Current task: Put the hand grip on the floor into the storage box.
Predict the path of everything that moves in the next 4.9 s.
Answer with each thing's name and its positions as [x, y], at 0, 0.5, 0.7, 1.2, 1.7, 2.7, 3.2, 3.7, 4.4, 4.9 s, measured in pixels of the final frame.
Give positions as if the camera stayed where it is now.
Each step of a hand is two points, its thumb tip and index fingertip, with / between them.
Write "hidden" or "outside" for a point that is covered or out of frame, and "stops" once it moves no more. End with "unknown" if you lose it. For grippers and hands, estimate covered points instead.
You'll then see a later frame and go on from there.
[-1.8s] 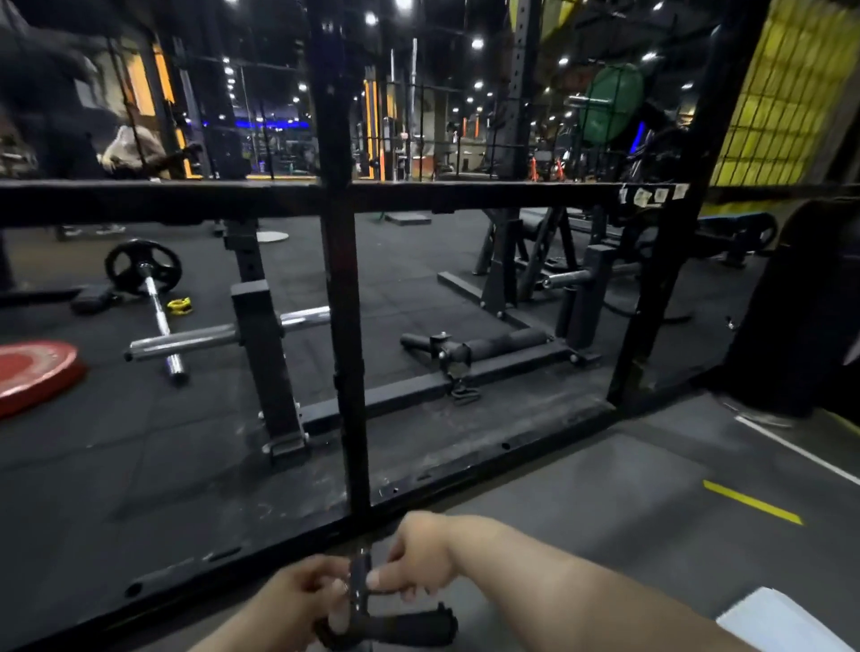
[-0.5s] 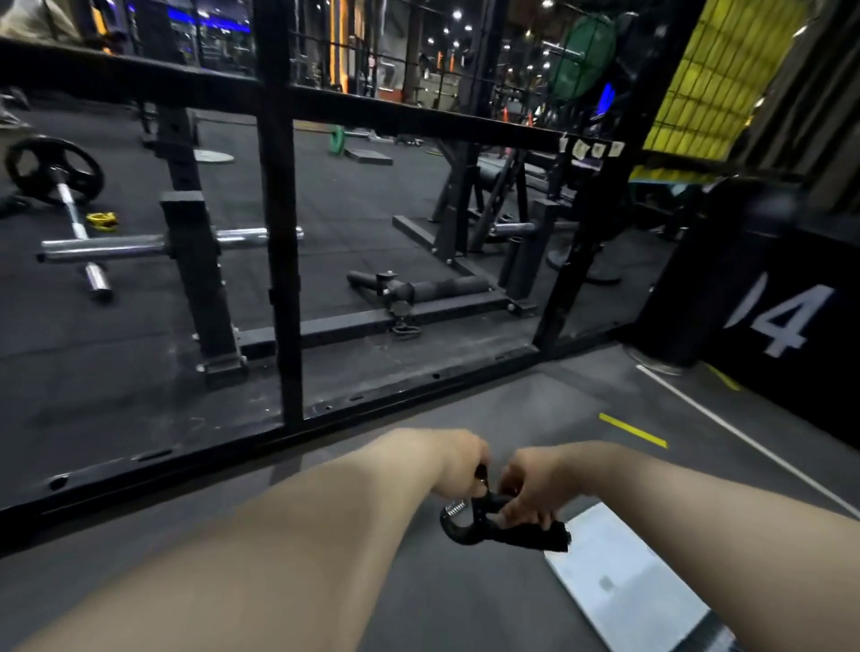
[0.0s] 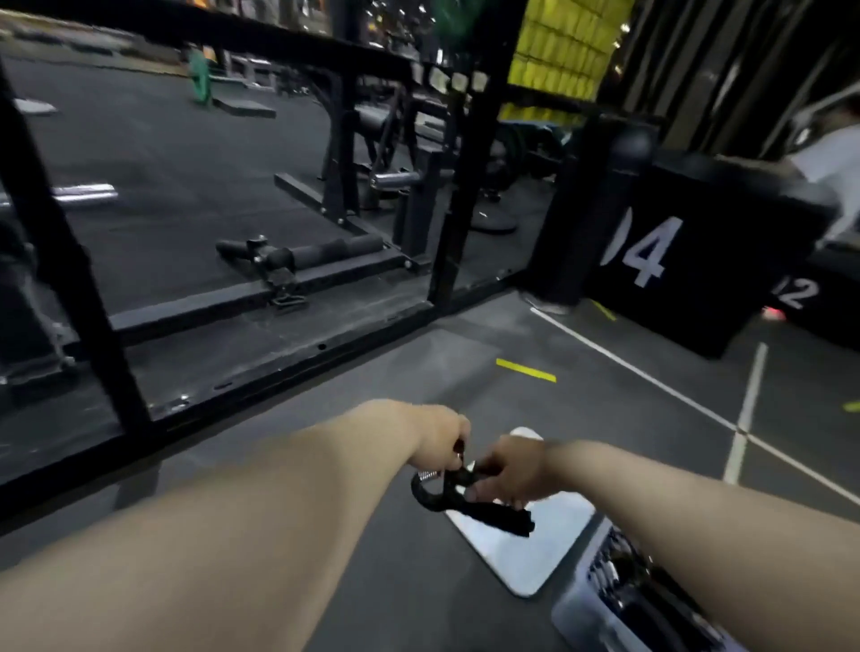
black hand grip: [466, 500] [678, 492] [676, 487] [729, 490] [716, 503] [702, 528] [698, 527] [694, 527] [691, 534] hidden
left hand: [459, 465]/[459, 452] [616, 470]/[617, 466] [624, 463]/[621, 471] [687, 480]/[688, 479] [665, 492]/[674, 496] [661, 507]/[668, 523] [660, 509]/[669, 526] [659, 511]/[660, 521] [625, 469]/[628, 470] [466, 485]/[454, 490]
right hand: [467, 496]/[484, 498] [652, 488]/[659, 490] [656, 484]/[652, 484] [741, 509]/[732, 510] [739, 531]/[711, 512] [721, 555]/[707, 552] [714, 556]/[708, 553] [714, 552]/[709, 554] [673, 485]/[673, 495] [526, 474]/[518, 472]

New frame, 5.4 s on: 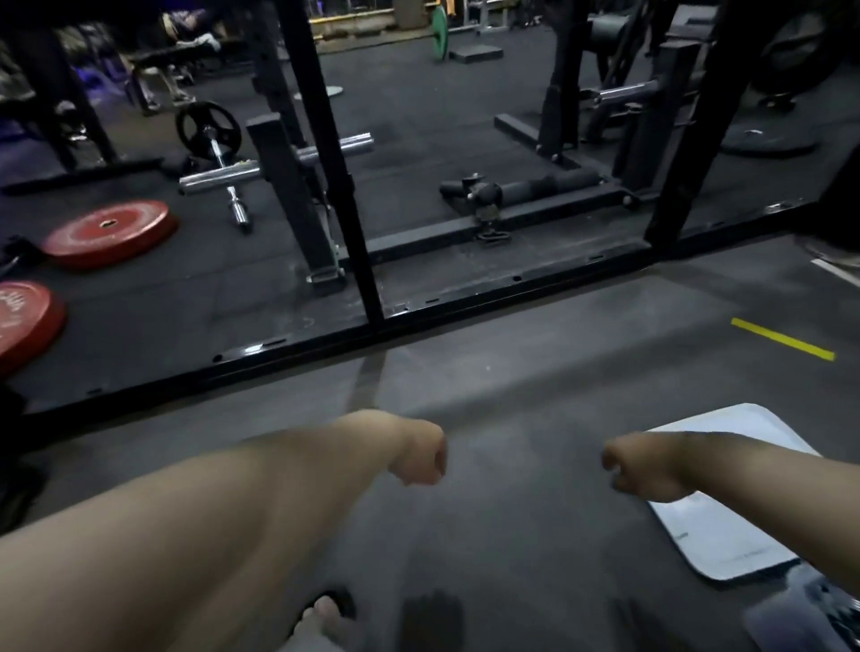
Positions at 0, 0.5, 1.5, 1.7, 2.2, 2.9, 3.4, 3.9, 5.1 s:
black hand grip: hidden [347, 437] [347, 437] [347, 437] [347, 437] [359, 453] [356, 484] [499, 403] [679, 448]
left hand: [430, 473]/[432, 478] [321, 461]/[321, 465] [277, 393]/[292, 390] [289, 412]/[303, 402] [337, 432]/[344, 428] [361, 437]/[363, 430] [349, 465]/[349, 457] [492, 370]/[502, 354] [697, 403]/[688, 400]
right hand: [617, 474]/[625, 475] [393, 466]/[405, 467] [356, 415]/[366, 413] [348, 422]/[349, 412] [363, 428]/[355, 420] [384, 463]/[380, 430] [361, 474]/[371, 472] [523, 392]/[528, 395] [712, 455]/[713, 456]

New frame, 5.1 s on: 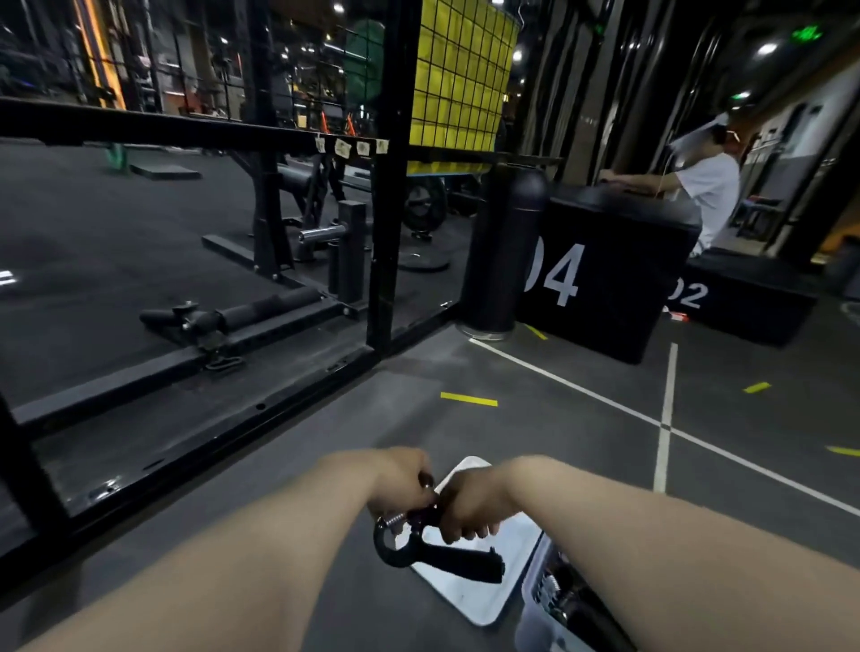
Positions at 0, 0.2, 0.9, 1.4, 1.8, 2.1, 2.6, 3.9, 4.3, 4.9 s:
black hand grip: [430, 544] [464, 546] [588, 516] [606, 496] [606, 486] [622, 507] [603, 521] [601, 540] [591, 543] [593, 539]
left hand: [431, 498]/[426, 495] [475, 497]/[468, 498] [603, 478]/[596, 475] [614, 480]/[608, 471] [610, 466]/[608, 458] [627, 493]/[626, 484] [603, 503]/[609, 496] [608, 510]/[606, 510] [593, 506]/[604, 517] [592, 504]/[601, 504]
right hand: [452, 535]/[453, 536] [485, 538]/[487, 541] [613, 511]/[617, 517] [637, 498]/[645, 502] [638, 483]/[639, 496] [655, 502]/[654, 512] [637, 514]/[622, 511] [651, 536]/[651, 542] [642, 549]/[627, 542] [656, 546]/[642, 540]

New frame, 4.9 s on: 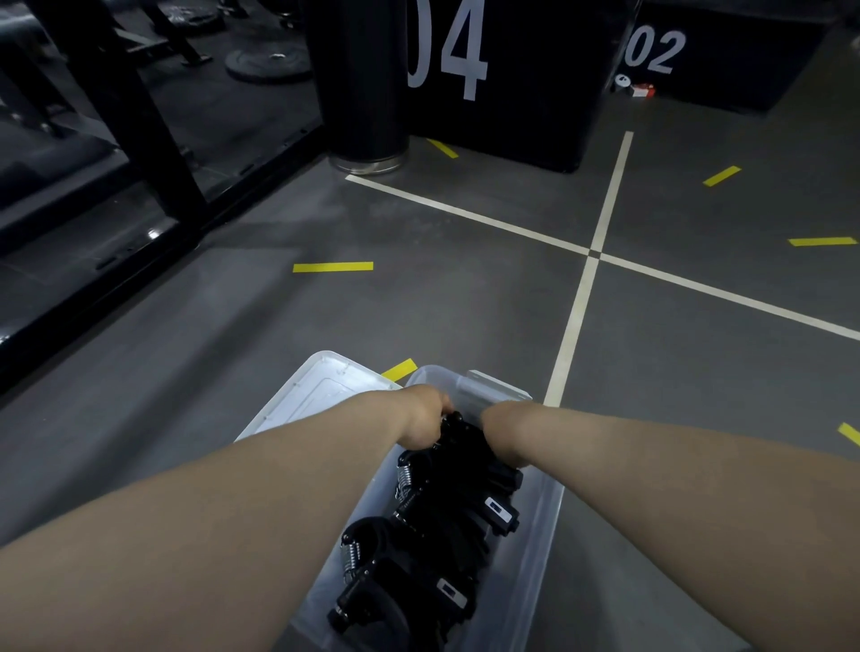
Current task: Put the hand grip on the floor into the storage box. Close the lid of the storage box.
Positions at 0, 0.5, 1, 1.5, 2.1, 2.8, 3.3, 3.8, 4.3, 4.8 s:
black hand grip: [464, 436] [458, 436] [493, 433] [493, 433] [493, 433] [493, 433] [493, 433] [493, 433] [493, 433] hidden
white plastic box lid: [320, 403] [320, 403] [320, 403] [320, 403] [320, 403] [320, 403] [289, 464] [227, 448] [354, 529] [470, 539]
left hand: [427, 422]/[453, 410] [428, 440]/[430, 443] [320, 461]/[335, 438] [5, 596]/[45, 582] [223, 462]/[228, 466] [254, 502]/[242, 517] [237, 547]/[239, 547] [131, 536]/[117, 526] [259, 648]/[270, 618] outside/[413, 639]
right hand: [514, 462]/[504, 449] [490, 475]/[487, 451] [404, 413]/[401, 406] [243, 491]/[254, 487] [322, 420]/[338, 419] [347, 381]/[358, 372] [347, 386]/[353, 377] [324, 341]/[321, 350] [436, 324]/[423, 338] [492, 397]/[512, 396]

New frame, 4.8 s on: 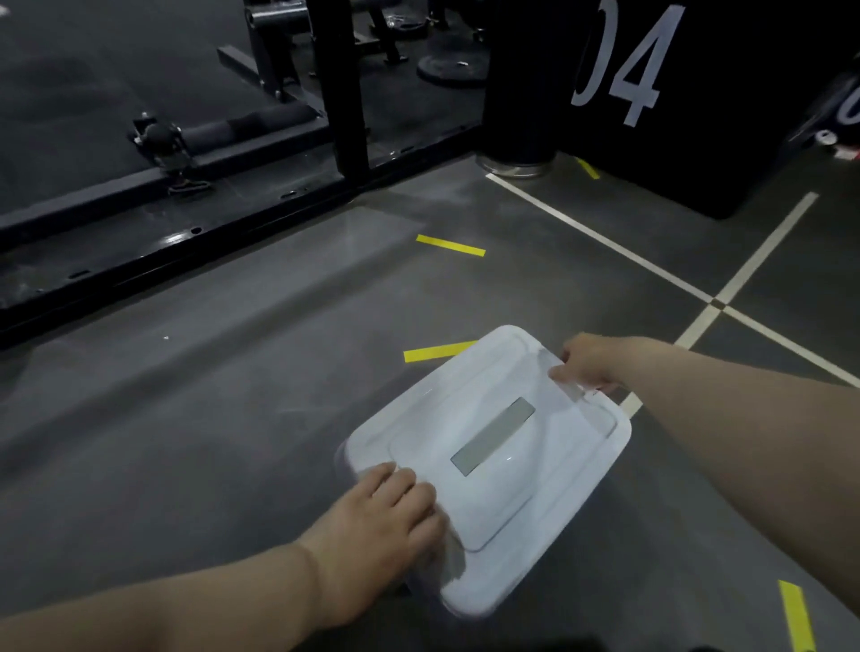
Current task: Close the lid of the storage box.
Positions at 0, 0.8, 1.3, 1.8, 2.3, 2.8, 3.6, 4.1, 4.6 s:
white plastic box lid: [490, 446] [483, 447] [480, 453] [475, 454] [472, 455] [463, 465] [483, 448] stops
left hand: [402, 538]/[419, 518] [417, 485]/[412, 452] [414, 465]/[336, 446] [485, 477]/[463, 423] [508, 471]/[494, 416] [512, 443]/[506, 398] [388, 498]/[358, 520] [384, 510]/[369, 528] [384, 508]/[347, 520]
right hand: [552, 376]/[571, 385] [545, 370]/[562, 369] [538, 379]/[537, 358] [534, 379]/[551, 358] [538, 372]/[546, 375] [540, 371]/[540, 367] [518, 365]/[549, 364] [530, 365]/[552, 368] [526, 367]/[550, 368]

